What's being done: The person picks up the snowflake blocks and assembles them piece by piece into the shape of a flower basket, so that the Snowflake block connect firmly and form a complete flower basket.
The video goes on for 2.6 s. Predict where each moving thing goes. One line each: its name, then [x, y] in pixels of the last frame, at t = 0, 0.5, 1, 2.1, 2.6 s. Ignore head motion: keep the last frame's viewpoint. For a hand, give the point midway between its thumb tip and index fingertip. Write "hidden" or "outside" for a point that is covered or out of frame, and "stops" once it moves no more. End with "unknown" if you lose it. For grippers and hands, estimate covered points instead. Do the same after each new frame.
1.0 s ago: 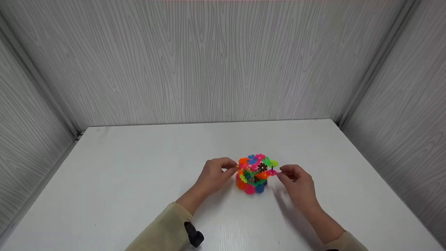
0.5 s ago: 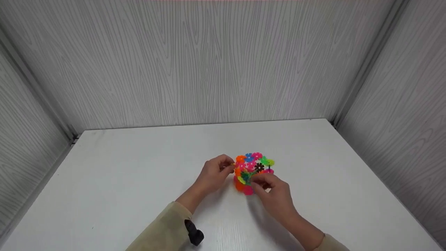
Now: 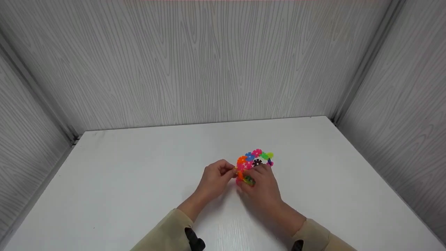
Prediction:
multicolored snowflake block flower basket: [254, 169] [253, 167] [252, 167] [251, 166] [239, 171]
left hand: [234, 167] [234, 167] [234, 169] [235, 170] [219, 168]

